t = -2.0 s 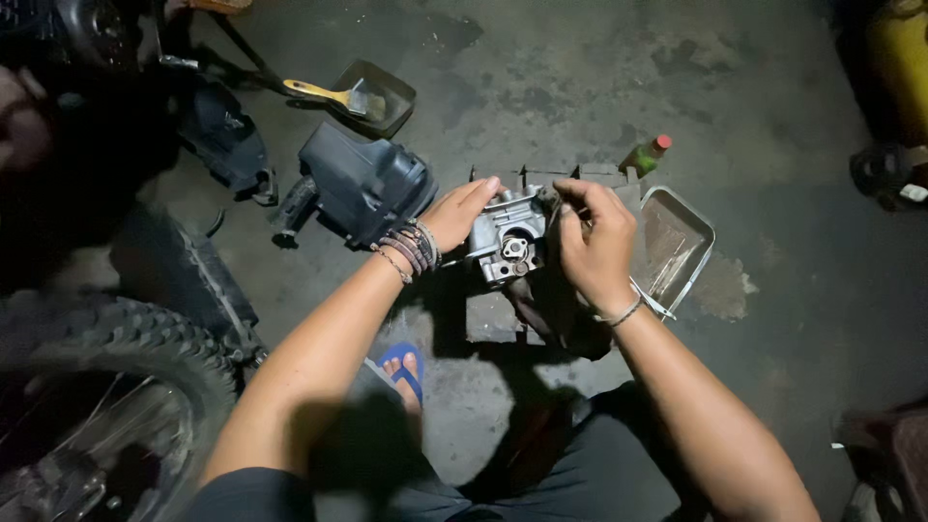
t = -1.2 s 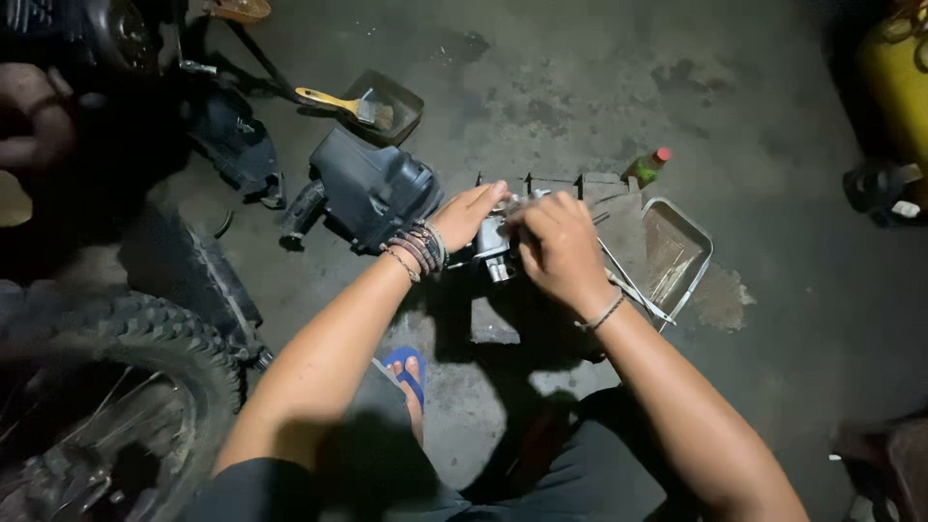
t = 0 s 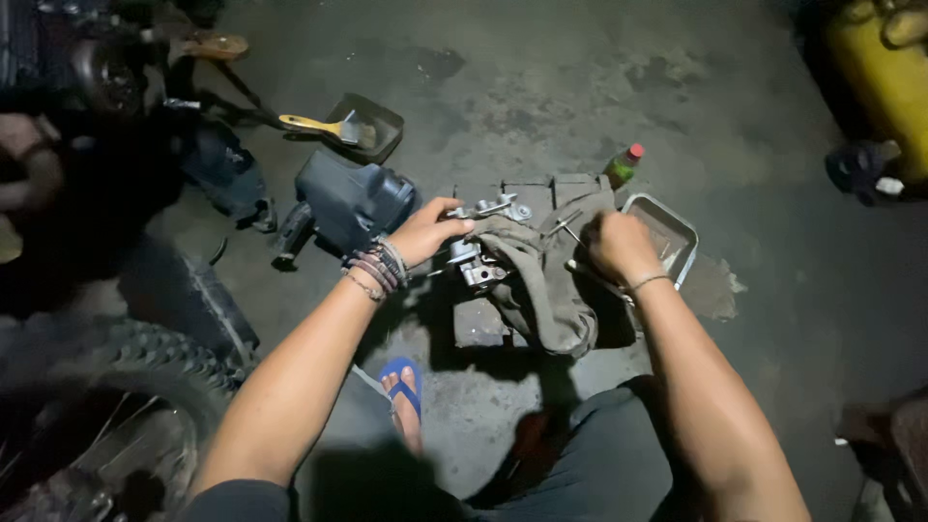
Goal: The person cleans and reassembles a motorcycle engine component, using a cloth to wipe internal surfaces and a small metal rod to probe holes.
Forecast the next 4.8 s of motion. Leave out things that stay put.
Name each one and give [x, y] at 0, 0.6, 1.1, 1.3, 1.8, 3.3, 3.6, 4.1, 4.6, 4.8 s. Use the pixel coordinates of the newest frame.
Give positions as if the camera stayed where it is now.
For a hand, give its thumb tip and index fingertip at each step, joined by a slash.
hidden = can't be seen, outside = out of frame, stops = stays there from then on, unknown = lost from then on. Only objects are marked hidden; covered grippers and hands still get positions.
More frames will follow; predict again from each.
gray cloth rag: [544, 283] [544, 283] [544, 283] [544, 283] [544, 283] [544, 283] [524, 275] [532, 284] stops
T-handle metal rod: [581, 242] [585, 228] [648, 207] [604, 190] [571, 177] [568, 178] [575, 185] [552, 198] [571, 191] [551, 195]
left hand: [472, 223]/[461, 204] [472, 224]/[463, 210] [475, 224]/[465, 207] [473, 225]/[465, 207] [472, 227]/[465, 213] [473, 229]/[461, 211] [476, 233]/[469, 210] [459, 247]/[461, 234] [460, 243]/[454, 232] [464, 233]/[448, 211]
right hand: [591, 247]/[603, 232] [597, 233]/[605, 228] [675, 175]/[628, 215] [617, 159]/[583, 202] [591, 145]/[558, 185] [604, 146]/[566, 181] [608, 152]/[569, 189] [530, 191]/[526, 211] [548, 175]/[539, 197] [540, 178]/[529, 201]

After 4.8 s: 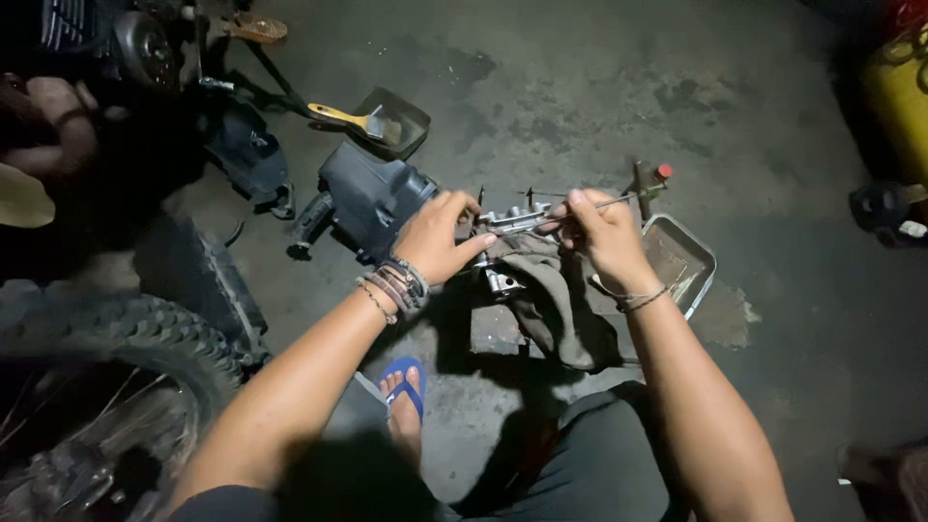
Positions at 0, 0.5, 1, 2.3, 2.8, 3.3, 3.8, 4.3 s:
T-handle metal rod: [587, 207] [607, 204] [643, 209] [586, 248] [566, 250] [572, 245] [562, 249] [564, 247]
left hand: [491, 237]/[476, 213] [497, 242]/[487, 219] [492, 261]/[492, 218] [518, 298]/[502, 229] [500, 276]/[485, 252] [487, 211]/[485, 203] [486, 221]/[485, 200] [482, 212]/[481, 199]
right hand: [573, 188]/[559, 210] [588, 187]/[573, 207] [624, 190]/[601, 207] [559, 222]/[542, 203] [546, 231]/[537, 216] stops

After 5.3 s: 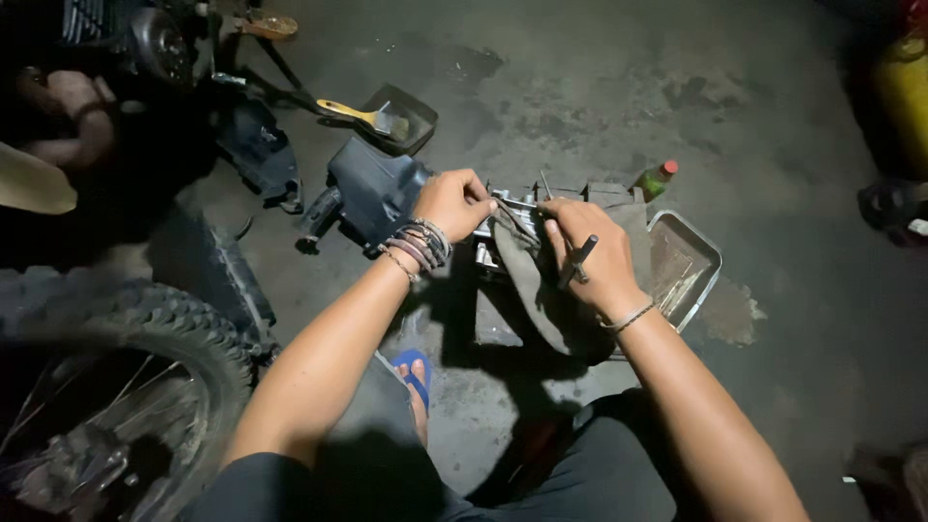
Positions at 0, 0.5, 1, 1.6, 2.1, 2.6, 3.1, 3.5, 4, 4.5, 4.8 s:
T-handle metal rod: [568, 242] [575, 239] [589, 234] [582, 236] [598, 246] [598, 246] [604, 237] [595, 238] [600, 221] stops
left hand: [490, 203]/[482, 201] [505, 210]/[477, 188] [518, 212]/[482, 184] [502, 210]/[481, 185] [501, 204]/[483, 195] [499, 201]/[484, 198] [505, 206]/[485, 197] [505, 198]/[485, 203] [499, 211]/[490, 194] stops
right hand: [550, 222]/[543, 211] [555, 221]/[547, 214] [570, 211]/[552, 204] [562, 213]/[545, 200] [567, 227]/[544, 227] [567, 223]/[548, 226] [574, 217]/[551, 217] [564, 218]/[548, 222] [572, 208]/[551, 211] [577, 209]/[555, 211] [578, 203]/[556, 206]

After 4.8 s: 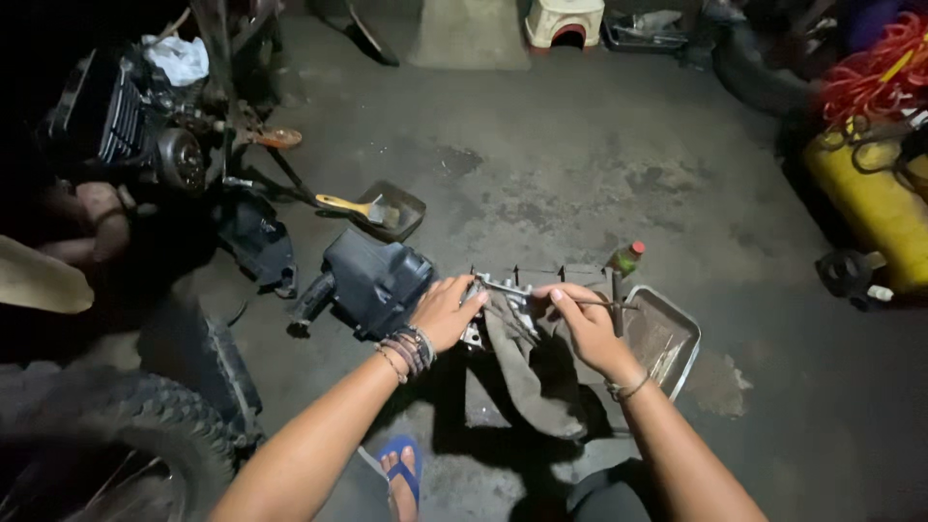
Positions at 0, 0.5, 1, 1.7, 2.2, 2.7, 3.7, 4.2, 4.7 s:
T-handle metal rod: [577, 300] [571, 306] [568, 299] [565, 302] [577, 310] [584, 307] [570, 324] [576, 317] [608, 306]
left hand: [483, 293]/[475, 283] [488, 288]/[475, 286] [477, 294]/[472, 281] [479, 288]/[472, 283] [480, 297]/[473, 276] [478, 295]/[473, 284] [475, 302]/[480, 283] [487, 332]/[477, 280] [494, 342]/[473, 282]
right hand: [553, 287]/[534, 289] [545, 293]/[530, 297] [544, 293]/[525, 295] [540, 295]/[523, 295] [551, 301]/[533, 306] [553, 297]/[537, 302] [540, 314]/[522, 320] [541, 310]/[525, 315] [590, 294]/[569, 311]

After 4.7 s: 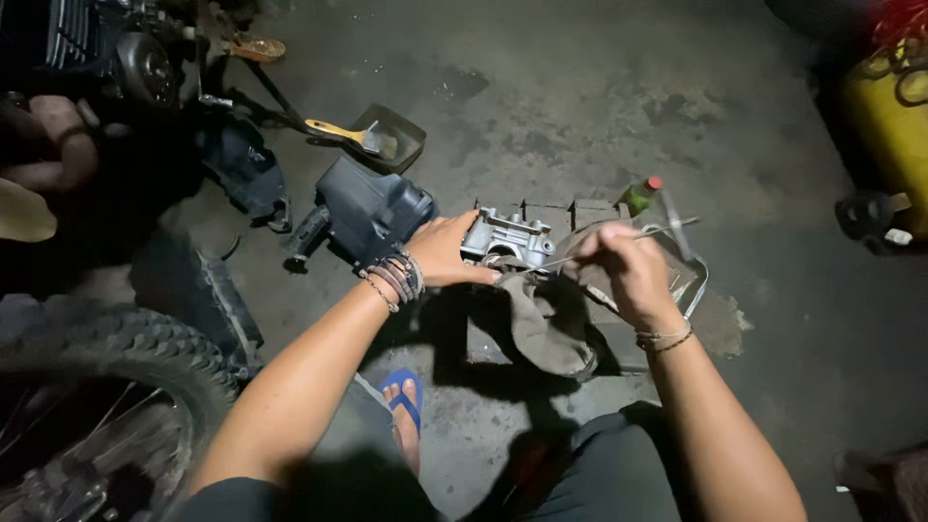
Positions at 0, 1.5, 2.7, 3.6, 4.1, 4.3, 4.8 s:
silver engine cylinder head: [505, 245] [503, 254] [529, 251] [499, 247] stops
gray cloth rag: [544, 326] [572, 323] [548, 319] stops
T-handle metal rod: [624, 244] [574, 220] [658, 233] [641, 245] [626, 249] [619, 250] [617, 250]
left hand: [498, 280]/[477, 216] [507, 251]/[517, 194] [554, 253]/[546, 216] [509, 252]/[523, 214] [509, 245]/[526, 213] [512, 246]/[529, 214] [510, 232]/[531, 212]
right hand: [605, 231]/[580, 248] [564, 246]/[566, 240] [713, 195]/[642, 227] [612, 240]/[594, 227] [588, 248]/[574, 236] stops

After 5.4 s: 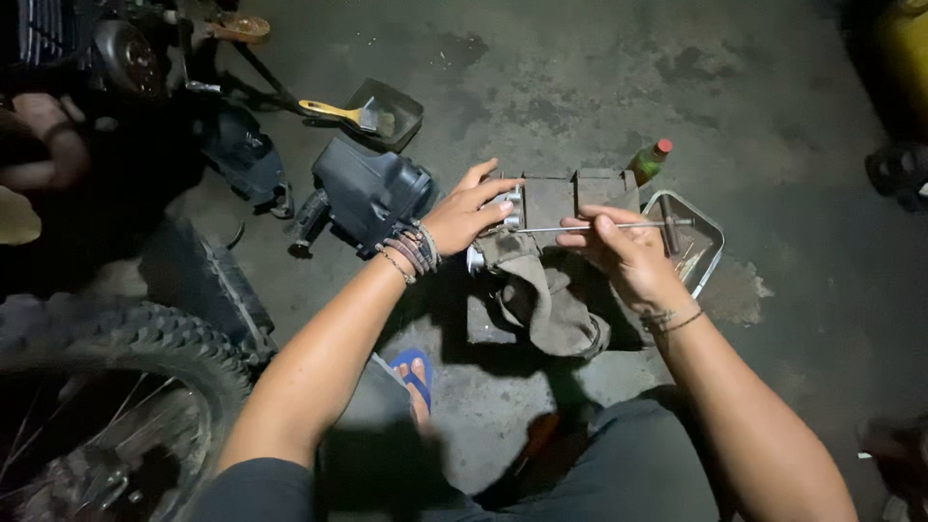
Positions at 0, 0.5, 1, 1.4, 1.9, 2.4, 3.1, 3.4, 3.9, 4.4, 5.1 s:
T-handle metal rod: [609, 226] [617, 238] [596, 236] [585, 252] [602, 238] [609, 242] [619, 247] [613, 249] [608, 247] [588, 249] [594, 234]
left hand: [511, 206]/[521, 181] [518, 233]/[517, 188] [522, 232]/[524, 185] [522, 233]/[523, 184] [510, 200]/[522, 184] [520, 201]/[527, 194] [508, 196]/[517, 190] stops
right hand: [599, 218]/[582, 207] [602, 228]/[579, 226] [588, 222]/[562, 242] [555, 252]/[553, 241] [569, 245]/[569, 245] [581, 260]/[587, 250] [585, 254]/[587, 252] [583, 262]/[585, 251] [572, 259]/[570, 249] [550, 257]/[556, 242] [557, 225]/[563, 226]

